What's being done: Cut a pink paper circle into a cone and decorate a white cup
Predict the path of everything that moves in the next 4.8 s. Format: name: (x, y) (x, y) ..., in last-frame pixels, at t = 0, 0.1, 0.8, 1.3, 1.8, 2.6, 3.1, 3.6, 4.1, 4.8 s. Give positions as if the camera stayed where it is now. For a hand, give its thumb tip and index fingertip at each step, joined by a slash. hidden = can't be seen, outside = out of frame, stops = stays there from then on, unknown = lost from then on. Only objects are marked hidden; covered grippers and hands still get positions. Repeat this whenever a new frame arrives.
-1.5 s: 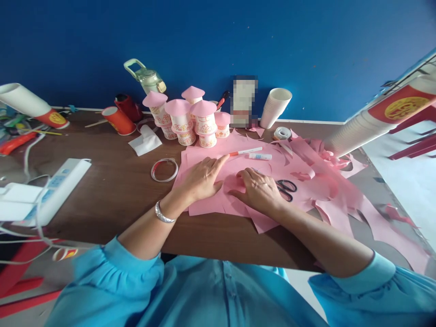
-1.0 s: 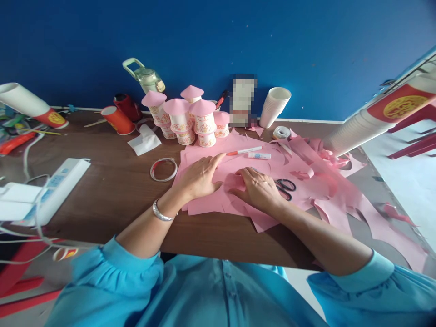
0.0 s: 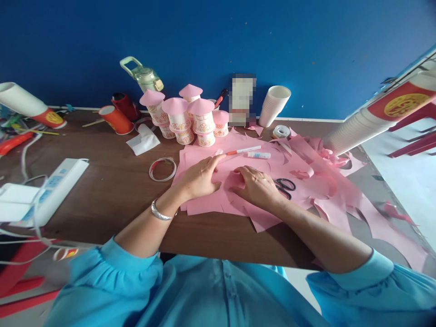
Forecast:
pink paper circle / cone: (230, 181) (230, 181) (231, 168) (229, 169) (230, 174) stops
left hand: (218, 182)/(225, 156) (217, 181)/(225, 155) (223, 164)/(220, 149) (223, 169)/(222, 157) (227, 173)/(227, 159) (228, 175)/(228, 160) (227, 176)/(229, 161) (227, 177)/(229, 161) (227, 179)/(229, 161) (230, 175)/(230, 162)
right hand: (231, 187)/(235, 173) (232, 187)/(234, 172) (237, 173)/(242, 175) (234, 173)/(240, 176) (236, 171)/(240, 175) (237, 170)/(242, 174) (237, 170)/(242, 174) (236, 171)/(242, 175) (236, 171)/(237, 166) (228, 180)/(230, 171)

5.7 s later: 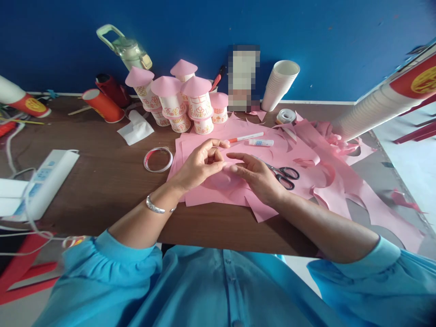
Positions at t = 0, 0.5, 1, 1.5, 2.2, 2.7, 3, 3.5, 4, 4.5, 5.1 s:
right hand: (228, 166)/(226, 156) (224, 176)/(226, 157) (225, 173)/(228, 155) (233, 163)/(235, 151) (234, 162)/(233, 151) (237, 159)/(235, 149) (228, 176)/(227, 152) (233, 162)/(230, 150) (231, 166)/(229, 151) (240, 155)/(236, 147) (229, 171)/(227, 152)

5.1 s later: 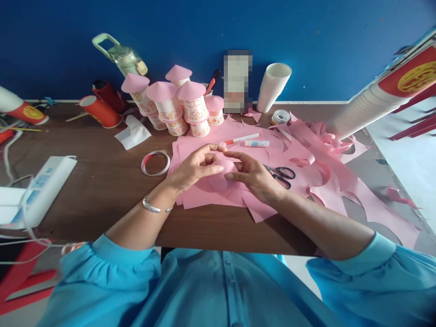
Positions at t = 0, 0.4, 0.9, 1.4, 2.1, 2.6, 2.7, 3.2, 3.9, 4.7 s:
left hand: (225, 167)/(226, 151) (224, 168)/(226, 151) (227, 170)/(227, 152) (226, 170)/(226, 151) (225, 170)/(226, 150) (223, 168)/(225, 150) (223, 167)/(224, 150) (224, 166)/(223, 150) (223, 165)/(223, 150) (219, 154)/(219, 147)
right hand: (225, 173)/(223, 154) (233, 160)/(230, 150) (223, 173)/(224, 154) (239, 152)/(228, 152) (242, 151)/(233, 148) (240, 151)/(229, 157) (237, 156)/(229, 161) (228, 173)/(229, 174) (238, 156)/(237, 173) (231, 164)/(232, 170)

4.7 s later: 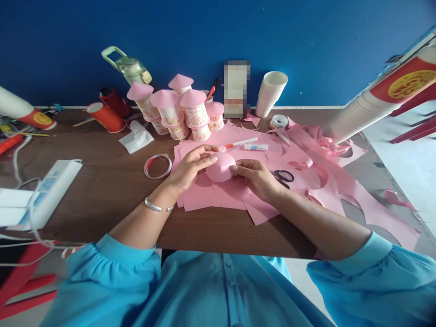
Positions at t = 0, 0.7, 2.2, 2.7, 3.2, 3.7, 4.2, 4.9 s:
pink paper circle / cone: (221, 166) (187, 162) (175, 158) stops
left hand: (219, 157)/(219, 151) (186, 153)/(184, 149) (218, 172)/(225, 148) (220, 188)/(231, 154) (219, 198)/(228, 154) (215, 210)/(231, 163) (228, 199)/(239, 173) (226, 195)/(235, 178)
right hand: (230, 167)/(232, 173) (226, 178)/(218, 172) (229, 176)/(214, 163) (238, 164)/(223, 143) (227, 179)/(203, 167) (222, 179)/(210, 165) (257, 156)/(255, 156) (239, 136)/(231, 131)

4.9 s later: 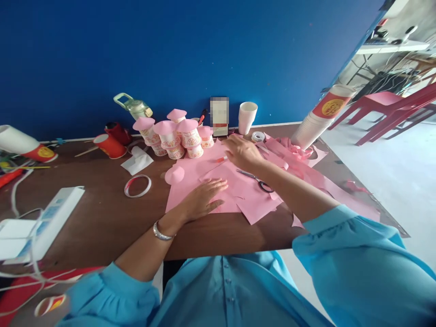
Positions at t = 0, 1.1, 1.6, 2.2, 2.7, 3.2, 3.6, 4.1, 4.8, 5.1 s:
white and blue glue stick: (238, 155) (229, 166) (225, 172) (227, 175) (245, 157) stops
left hand: (223, 202)/(228, 186) (228, 170)/(228, 162) (223, 178)/(226, 168) (226, 182)/(231, 173) (216, 177)/(219, 163) (217, 183)/(219, 170) (211, 179)/(216, 169) (215, 176)/(217, 176) (216, 178)/(222, 169) (217, 177)/(222, 166)
right hand: (227, 151)/(221, 148) (229, 169)/(226, 167) (231, 172)/(228, 171) (229, 177)/(227, 177) (252, 158)/(248, 156) (244, 172)/(242, 173) (254, 167)/(249, 167) (250, 145)/(246, 148) (238, 108)/(236, 111) (237, 116)/(240, 112)

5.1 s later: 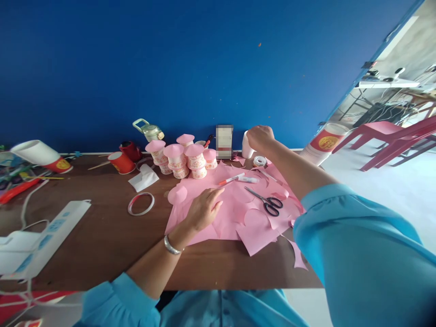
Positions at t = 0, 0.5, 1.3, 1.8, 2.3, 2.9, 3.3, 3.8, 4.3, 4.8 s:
white paper cup: (249, 141) (251, 137) (253, 114) (217, 188) (219, 199) stops
left hand: (219, 200)/(225, 190) (251, 166)/(256, 143) (254, 164)/(254, 141) (226, 197)/(221, 182) (223, 211)/(222, 190) (218, 210)/(216, 185) (214, 203)/(214, 186) (213, 201)/(214, 187) (213, 200)/(213, 186) (209, 196)/(209, 185)
right hand: (241, 141)/(245, 138) (246, 140)/(247, 138) (256, 115)/(257, 116) (233, 188)/(234, 195) (232, 198)/(228, 197) (231, 198)/(228, 197) (230, 197)/(227, 198) (231, 198)/(228, 199) (236, 175)/(231, 178) (231, 174)/(227, 175)

